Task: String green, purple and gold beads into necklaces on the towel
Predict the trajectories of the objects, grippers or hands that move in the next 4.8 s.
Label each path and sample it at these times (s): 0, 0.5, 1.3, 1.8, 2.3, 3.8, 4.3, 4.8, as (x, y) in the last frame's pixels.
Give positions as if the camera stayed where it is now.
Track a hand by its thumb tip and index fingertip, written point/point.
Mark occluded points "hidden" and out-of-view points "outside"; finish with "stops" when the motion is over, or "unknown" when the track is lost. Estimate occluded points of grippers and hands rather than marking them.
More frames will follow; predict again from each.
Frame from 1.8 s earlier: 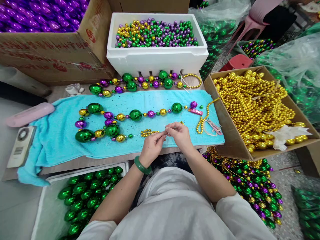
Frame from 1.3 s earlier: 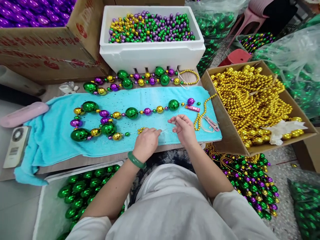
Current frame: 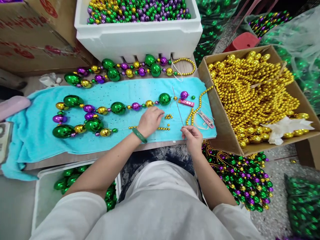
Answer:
long beading needle: (178, 108) (179, 106) (162, 121) (167, 118) (171, 120) (162, 121) (168, 119) (169, 115)
left hand: (163, 114)/(164, 113) (167, 121)/(169, 120) (142, 100)/(144, 98) (155, 107)/(157, 102) (163, 113)/(163, 112) (146, 101)/(144, 98) (159, 108)/(160, 106) (170, 120)/(172, 119)
right hand: (183, 129)/(183, 129) (183, 128)/(183, 128) (173, 135)/(175, 138) (174, 133)/(176, 135) (177, 132)/(179, 134) (174, 136)/(176, 139) (175, 134)/(177, 137) (179, 132)/(180, 135)

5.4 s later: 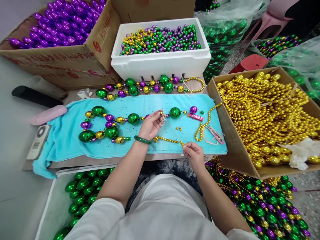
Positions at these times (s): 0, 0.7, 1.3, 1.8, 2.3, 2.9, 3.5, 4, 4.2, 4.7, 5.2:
long beading needle: (174, 131) (179, 129) (180, 130) (173, 132) (173, 132) (186, 128) (184, 128) (173, 131) stops
left hand: (161, 113)/(162, 111) (169, 119)/(171, 117) (169, 117)/(171, 115) (159, 113)/(161, 111) (162, 116)/(159, 109) (181, 132)/(186, 132) (176, 123)/(177, 121) (160, 110)/(162, 110) (158, 110)/(159, 108) (159, 112)/(158, 109) (157, 111)/(157, 112)
right hand: (183, 146)/(184, 149) (185, 144)/(186, 147) (189, 146)/(190, 149) (183, 148)/(184, 151) (183, 148)/(184, 151) (192, 144)/(192, 146) (191, 145)/(191, 147) (184, 147)/(185, 149) stops

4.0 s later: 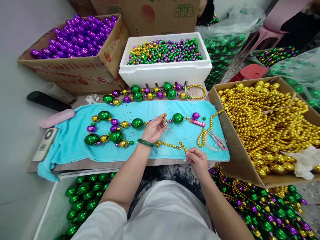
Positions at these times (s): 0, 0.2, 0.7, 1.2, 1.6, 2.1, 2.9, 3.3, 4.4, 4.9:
long beading needle: (175, 137) (175, 136) (174, 136) (174, 137) (174, 137) (177, 138) (175, 139) (177, 137) (187, 131) (202, 122)
small gold bead: hidden hidden hidden hidden hidden (167, 126) (174, 136) (174, 136) hidden hidden
left hand: (164, 116)/(165, 115) (162, 116)/(163, 114) (163, 118)/(162, 114) (161, 117)/(161, 118) (162, 118)/(160, 119) (167, 124)/(166, 122) (160, 117)/(159, 116) (171, 125)/(169, 124) (187, 134)/(187, 134) (191, 139)/(191, 139)
right hand: (186, 152)/(187, 155) (186, 152)/(187, 155) (185, 152)/(187, 155) (185, 152)/(186, 155) (185, 153)/(186, 156) (186, 152)/(186, 154) (186, 154)/(187, 157) (185, 152)/(186, 155) (188, 132)/(187, 129) (197, 120)/(197, 122)

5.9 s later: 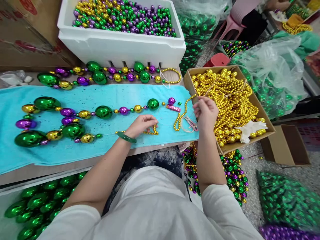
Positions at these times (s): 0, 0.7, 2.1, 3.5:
green, purple and gold bead necklace: (86, 120) (86, 118) (68, 119) (76, 115)
long beading needle: (199, 98) (165, 125) stops
left hand: (160, 122)/(157, 124) (135, 114)/(134, 114) (135, 114)/(136, 119) (131, 108)/(131, 109)
right hand: (199, 100)/(196, 98) (196, 109)/(192, 109) (137, 114)/(135, 113) (183, 104)/(181, 104)

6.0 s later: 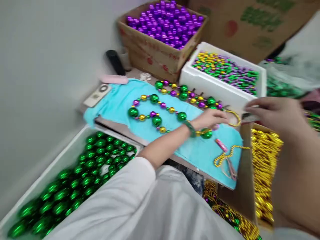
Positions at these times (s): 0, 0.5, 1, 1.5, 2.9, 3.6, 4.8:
green, purple and gold bead necklace: (167, 117) (178, 117) (181, 118) (176, 117) (190, 122) (187, 118) (183, 124)
pink scissors with cord loop: (231, 168) (231, 168) (231, 168) (231, 168) (223, 139) (224, 137) (234, 162)
left hand: (229, 121)/(227, 124) (234, 108)/(228, 108) (233, 117)/(227, 116) (221, 119)/(220, 118) (227, 125)/(221, 122) (225, 128)/(218, 125) (222, 120)/(216, 118)

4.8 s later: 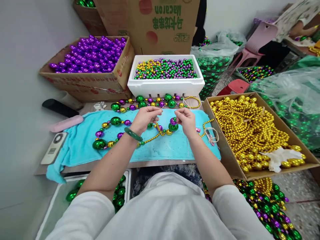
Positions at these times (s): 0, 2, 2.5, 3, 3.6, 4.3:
green, purple and gold bead necklace: (134, 132) hidden hidden (139, 122) (134, 130) (134, 127)

